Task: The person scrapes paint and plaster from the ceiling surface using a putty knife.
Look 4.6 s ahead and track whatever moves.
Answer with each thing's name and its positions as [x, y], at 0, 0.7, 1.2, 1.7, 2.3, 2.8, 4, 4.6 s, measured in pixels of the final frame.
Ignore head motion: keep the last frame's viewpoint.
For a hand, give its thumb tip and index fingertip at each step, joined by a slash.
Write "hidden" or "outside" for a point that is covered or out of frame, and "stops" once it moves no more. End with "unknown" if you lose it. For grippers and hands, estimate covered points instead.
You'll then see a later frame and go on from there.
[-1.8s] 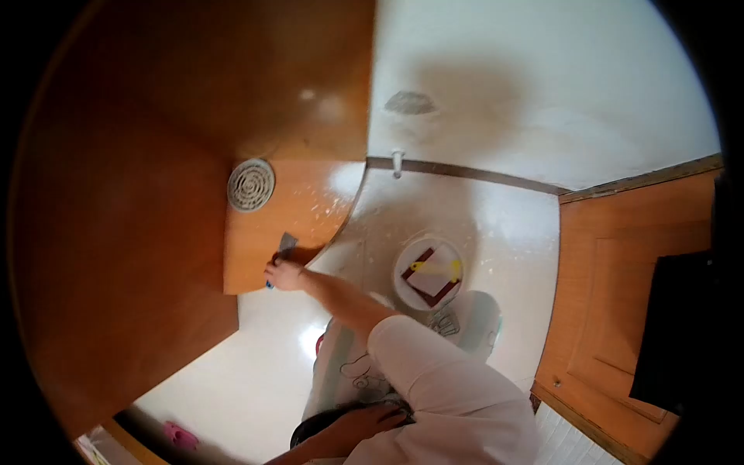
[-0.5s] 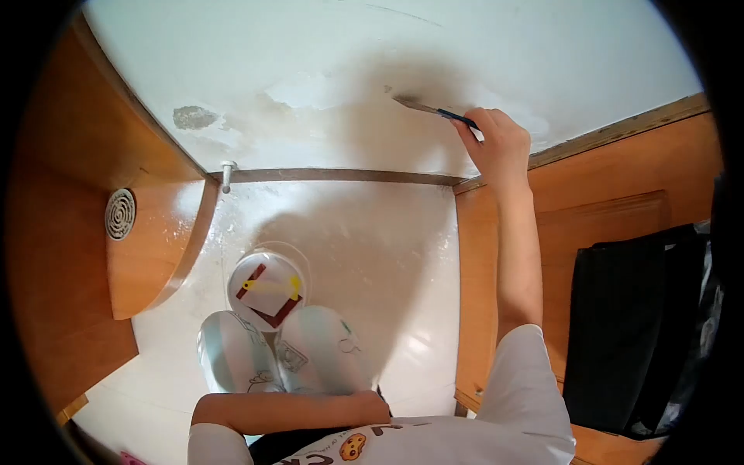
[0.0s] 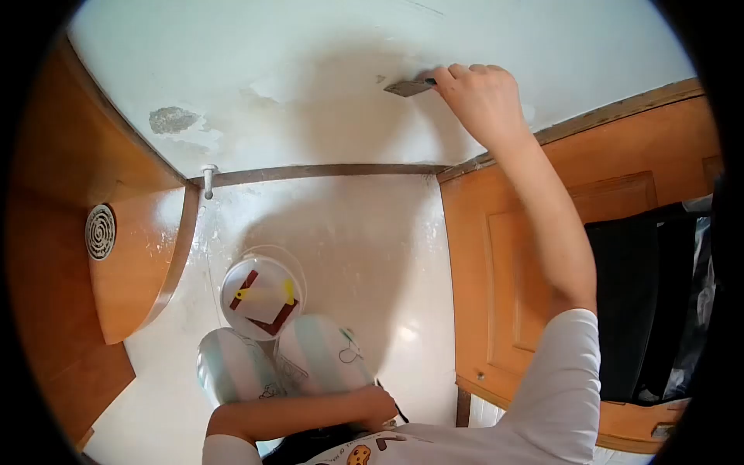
blue-handled putty knife: [423, 83] [418, 88] [422, 93] [363, 123] [406, 90] [454, 104] [440, 85] [403, 98]
left hand: [385, 428]/[382, 420] [371, 442]/[370, 439] [367, 445]/[377, 436] [363, 438]/[379, 433] [360, 439]/[379, 436] [357, 440]/[376, 435] [359, 429]/[371, 426] [357, 426]/[369, 424]
right hand: [456, 84]/[455, 88] [446, 85]/[447, 87] [454, 103]/[450, 102] [390, 129]/[387, 126] [438, 95]/[431, 86] [472, 114]/[473, 110] [445, 88]/[446, 107] [409, 95]/[400, 113]

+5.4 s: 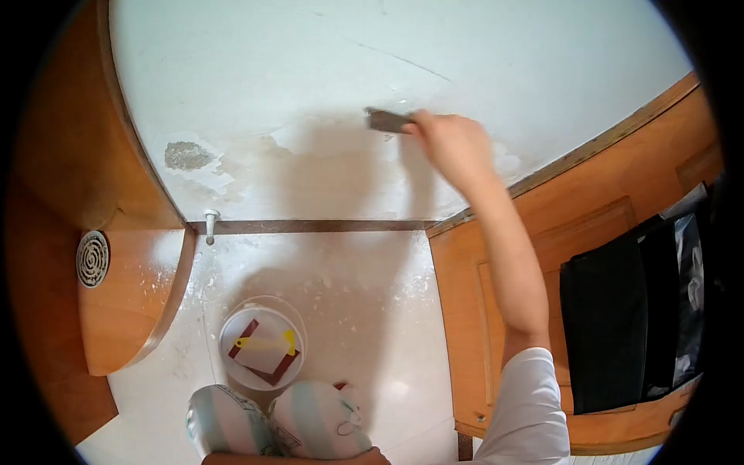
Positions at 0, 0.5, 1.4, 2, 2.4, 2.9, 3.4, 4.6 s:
blue-handled putty knife: [402, 123] [409, 116] [409, 105] [381, 105] [383, 97] [375, 99] [319, 161] [295, 140]
right hand: [413, 127]/[427, 129] [427, 120]/[442, 125] [433, 110]/[434, 115] [409, 102]/[418, 107] [408, 97]/[413, 105] [394, 100]/[411, 102] [345, 157]/[354, 159] [306, 142]/[325, 147]

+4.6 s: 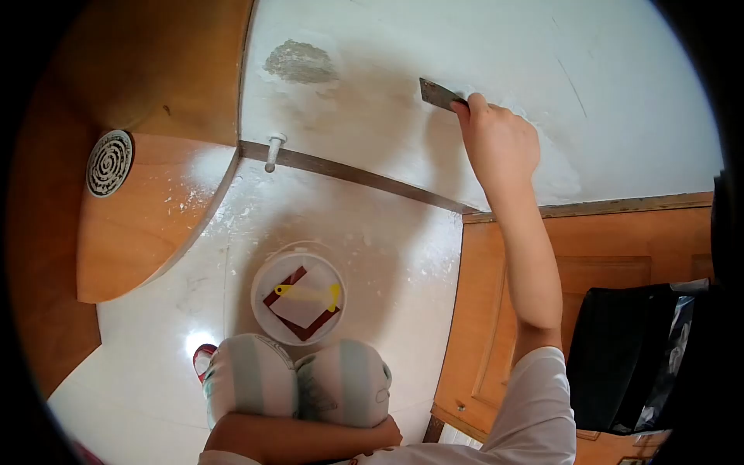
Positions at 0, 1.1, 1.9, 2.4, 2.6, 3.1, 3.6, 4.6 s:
blue-handled putty knife: [451, 101] [500, 220] [474, 168] [505, 187] [512, 190] [509, 183] [505, 177] [362, 296]
left hand: [372, 438]/[377, 438] [369, 437]/[371, 434] [374, 441]/[377, 434] [372, 432]/[376, 424] [373, 432]/[377, 424] [373, 431]/[378, 423] [376, 430]/[381, 422] [232, 306]/[228, 297]
right hand: [465, 109]/[480, 122] [506, 229]/[504, 225] [477, 174]/[474, 172] [506, 192]/[507, 198] [516, 194]/[515, 200] [512, 188]/[513, 195] [510, 182]/[515, 188] [365, 302]/[356, 299]

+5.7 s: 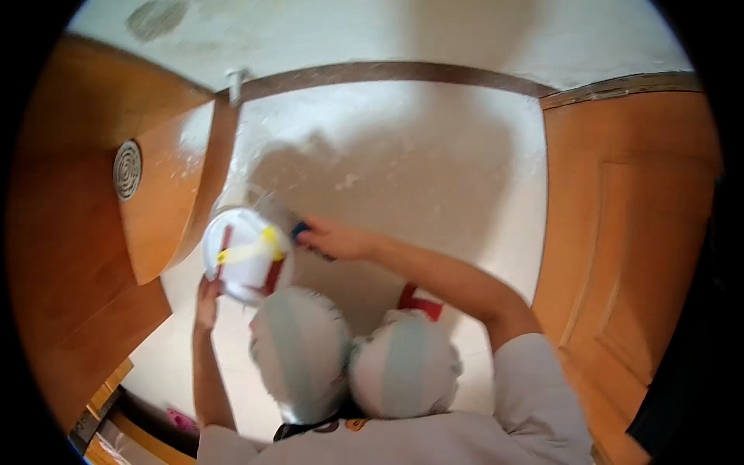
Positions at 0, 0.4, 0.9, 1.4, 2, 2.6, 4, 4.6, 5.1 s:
blue-handled putty knife: [293, 226] [441, 188] [516, 157] [558, 116] [518, 57] [524, 63] [494, 77] [378, 55] [390, 71]
left hand: [217, 281]/[219, 269] [211, 284]/[219, 272] [208, 281]/[212, 277] [488, 397]/[506, 375] [481, 329]/[482, 300] [507, 334]/[489, 311] [470, 288]/[475, 275] [466, 287]/[468, 260] [471, 288]/[471, 260]
right hand: [299, 238]/[300, 238] [444, 197]/[438, 196] [522, 170]/[521, 163] [573, 112]/[580, 118] [523, 54]/[531, 54] [531, 63]/[540, 66] [500, 75]/[503, 75] [385, 55]/[402, 51] [401, 76]/[414, 75]

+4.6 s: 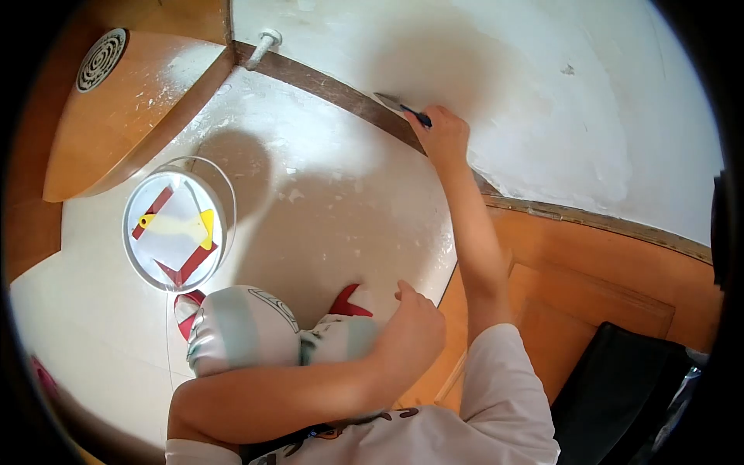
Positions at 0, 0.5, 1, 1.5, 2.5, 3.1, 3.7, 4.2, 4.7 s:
blue-handled putty knife: [405, 109] [392, 123] [399, 126] [385, 116] [381, 116] [364, 102] [360, 98] [312, 63] [285, 55]
left hand: [411, 331]/[417, 309] [413, 332]/[418, 310] [411, 331]/[417, 309] [412, 326]/[415, 298] [416, 333]/[420, 299] [415, 334]/[419, 300] [408, 317]/[406, 282] [416, 339]/[407, 308] [398, 327]/[383, 302]
right hand: [411, 113]/[425, 118] [398, 131]/[409, 136] [401, 140]/[407, 139] [391, 128]/[395, 130] [382, 134]/[385, 131] [375, 117]/[378, 112] [366, 110]/[367, 104] [320, 80]/[324, 75] [294, 72]/[296, 68]

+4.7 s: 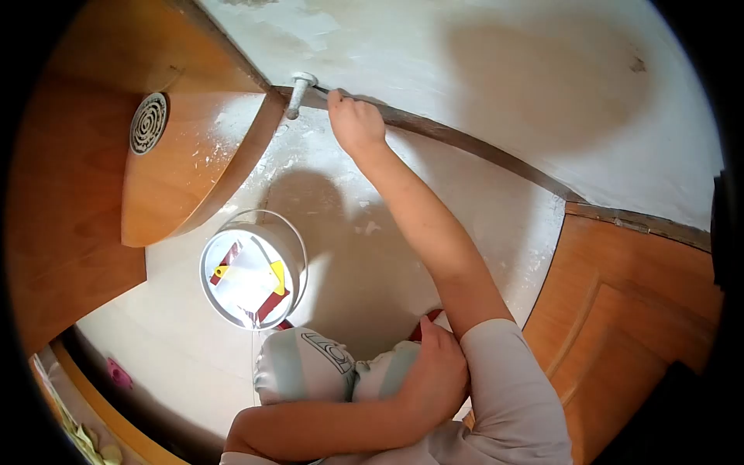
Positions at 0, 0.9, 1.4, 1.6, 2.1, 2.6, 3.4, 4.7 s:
blue-handled putty knife: [325, 93] [384, 87] [373, 80] [280, 50] [417, 89] [409, 77] [395, 85] [302, 87]
left hand: [453, 378]/[442, 352] [453, 400]/[457, 377] [459, 413]/[464, 388] [466, 417]/[471, 392] [453, 428]/[449, 400] [456, 424]/[455, 396] [454, 424]/[456, 393] [445, 423]/[456, 394]
right hand: [340, 109]/[341, 104] [386, 98]/[398, 103] [383, 97]/[390, 97] [308, 77]/[310, 67] [416, 101]/[429, 110] [410, 87]/[423, 91] [386, 93]/[390, 106] [311, 101]/[326, 96]

